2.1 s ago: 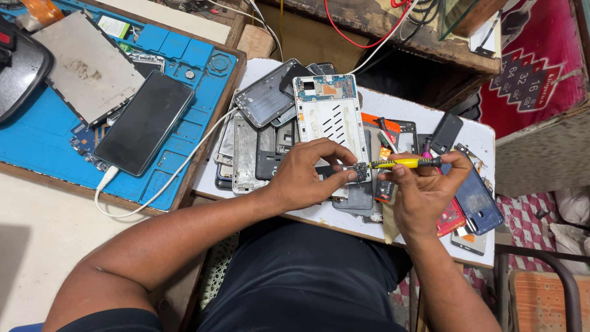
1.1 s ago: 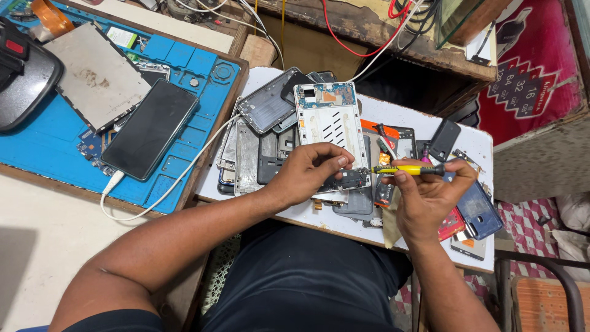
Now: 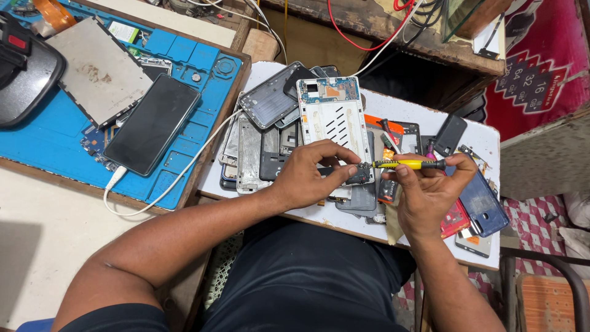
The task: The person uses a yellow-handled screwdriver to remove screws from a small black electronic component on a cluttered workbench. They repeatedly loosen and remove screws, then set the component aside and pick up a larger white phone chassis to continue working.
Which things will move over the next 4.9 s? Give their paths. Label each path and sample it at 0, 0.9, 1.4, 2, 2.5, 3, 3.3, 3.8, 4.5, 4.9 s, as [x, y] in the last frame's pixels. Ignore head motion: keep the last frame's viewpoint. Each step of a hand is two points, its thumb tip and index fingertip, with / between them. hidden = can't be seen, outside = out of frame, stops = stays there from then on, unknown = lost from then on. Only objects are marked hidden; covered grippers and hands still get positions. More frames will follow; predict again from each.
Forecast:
yellow and black screwdriver: [407, 164] [404, 168] [416, 168] [418, 172] [415, 173] [421, 168] [393, 181] [383, 184] [378, 184] [369, 186]
left hand: [353, 172]/[355, 162] [349, 176]/[350, 171] [353, 170]/[352, 167] [349, 169]/[346, 168] [347, 168]/[344, 166] [347, 176]/[352, 148] [321, 186]/[327, 168] [317, 177]/[326, 168] stops
right hand: [403, 166]/[441, 159] [399, 170]/[437, 158] [415, 170]/[452, 162] [412, 174]/[459, 176] [408, 177]/[457, 178] [412, 174]/[460, 175] [388, 183]/[429, 179] [377, 188]/[417, 179] [373, 188]/[409, 179] [365, 191]/[394, 183]

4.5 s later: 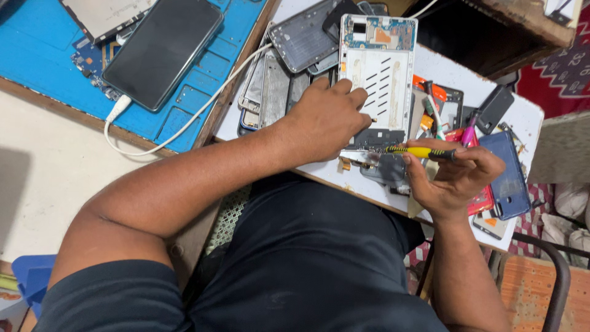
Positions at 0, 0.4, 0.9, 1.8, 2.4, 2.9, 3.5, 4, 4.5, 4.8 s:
yellow and black screwdriver: [417, 151] [410, 152] [400, 144] [393, 153] [405, 146] [427, 138] [457, 122] [438, 122] stops
left hand: [344, 134]/[356, 126] [344, 136]/[355, 125] [342, 140]/[364, 139] [343, 131]/[355, 122] [340, 140]/[354, 122] [340, 137]/[358, 120] [395, 140]/[395, 129] [405, 141]/[400, 120] [394, 127]/[392, 120] [392, 127]/[391, 119]
right hand: [407, 154]/[459, 152] [401, 156]/[445, 154] [391, 145]/[434, 137] [379, 151]/[413, 151] [402, 147]/[448, 136] [420, 141]/[466, 138] [458, 124]/[502, 122] [442, 119]/[489, 110] [437, 122]/[476, 117] [440, 122]/[476, 116]

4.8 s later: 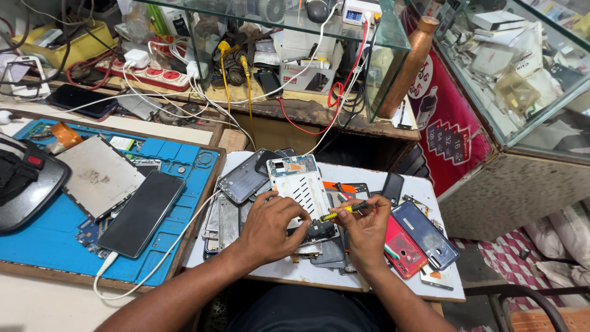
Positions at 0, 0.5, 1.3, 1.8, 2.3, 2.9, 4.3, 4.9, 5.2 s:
yellow and black screwdriver: [342, 211] [344, 209] [359, 211] [359, 212] [361, 207] [357, 207] [351, 225] [357, 218] [348, 224]
left hand: [304, 225]/[303, 220] [303, 220]/[301, 216] [302, 214]/[306, 224] [305, 217]/[311, 226] [304, 216]/[305, 216] [304, 222]/[310, 215] [306, 219]/[311, 222] [307, 223]/[317, 216] [303, 254]/[303, 229]
right hand: [343, 212]/[365, 201] [346, 211]/[369, 200] [357, 214]/[391, 213] [356, 215]/[390, 216] [361, 208]/[390, 206] [358, 207]/[384, 203] [345, 229]/[380, 228] [350, 220]/[384, 217] [346, 231]/[371, 217]

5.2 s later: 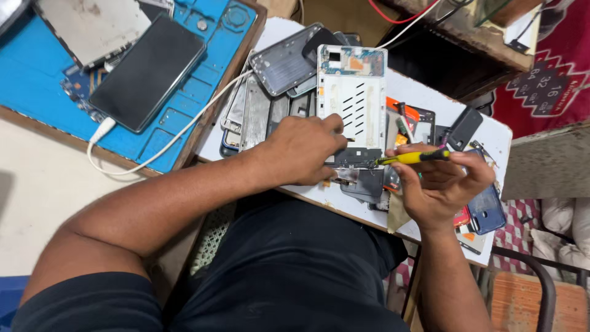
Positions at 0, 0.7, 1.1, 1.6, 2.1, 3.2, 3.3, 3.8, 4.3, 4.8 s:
yellow and black screwdriver: [407, 158] [381, 160] [369, 165] [357, 158] [374, 150] [376, 146] [370, 156] [373, 153] [366, 153] [365, 151]
left hand: [334, 174]/[342, 146] [325, 166]/[331, 147] [324, 165]/[327, 146] [326, 156]/[327, 139] [328, 156]/[339, 133] [328, 152]/[337, 129] stops
right hand: [399, 165]/[448, 159] [375, 165]/[414, 157] [367, 168]/[396, 162] [350, 167]/[375, 158] [362, 164]/[389, 154] [363, 164]/[394, 157] [360, 161]/[389, 156] [360, 160]/[388, 152] [354, 165]/[376, 156] [349, 165]/[377, 152]

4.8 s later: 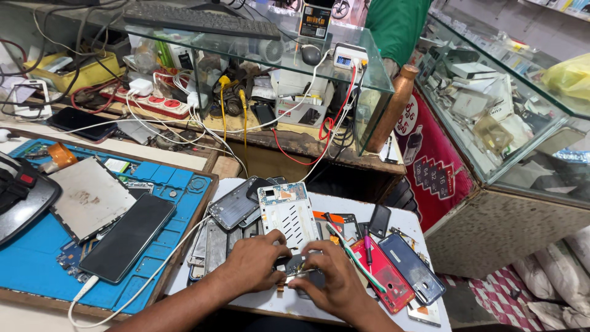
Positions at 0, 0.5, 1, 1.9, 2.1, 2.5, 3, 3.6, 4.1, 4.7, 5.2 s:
yellow and black screwdriver: [303, 266] [312, 254] [307, 262] [352, 243] [349, 244] [333, 246] [344, 243] [341, 246] [340, 230] stops
left hand: [282, 278]/[287, 256] [284, 279]/[287, 259] [284, 276]/[285, 256] [303, 266]/[296, 248] [297, 259]/[294, 254] [291, 252]/[288, 249] [285, 245]/[282, 246] [296, 244]/[298, 238] [293, 235]/[298, 230] [296, 235]/[303, 229] [298, 242]/[305, 236]
right hand: [297, 282]/[309, 264] [296, 269]/[312, 253] [302, 267]/[313, 252] [352, 240]/[381, 237] [346, 248]/[375, 245] [336, 252]/[362, 245] [349, 244]/[370, 236] [345, 246]/[365, 231] [343, 233]/[376, 213] [335, 245]/[375, 240] [341, 245]/[375, 237]

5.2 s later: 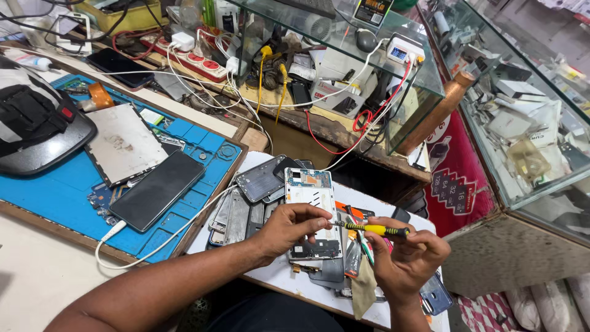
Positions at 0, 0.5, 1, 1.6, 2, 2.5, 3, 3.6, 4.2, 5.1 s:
yellow and black screwdriver: [372, 229] [383, 234] [384, 233] [373, 232] [372, 232] [372, 230] [380, 232] [394, 235] [387, 233] [386, 232]
left hand: [322, 226]/[329, 221] [328, 231]/[332, 235] [324, 217]/[333, 223] [325, 224]/[330, 230] [324, 221]/[328, 228] [325, 224]/[329, 230] [328, 225]/[331, 232] [329, 220]/[337, 224] stops
right hand: [369, 239]/[409, 240] [379, 240]/[426, 239] [380, 234]/[425, 244] [370, 240]/[412, 240] [368, 237]/[409, 239] [370, 237]/[410, 238] [371, 241]/[417, 240] [388, 229]/[416, 225] [383, 227]/[421, 228] [383, 230]/[420, 229]

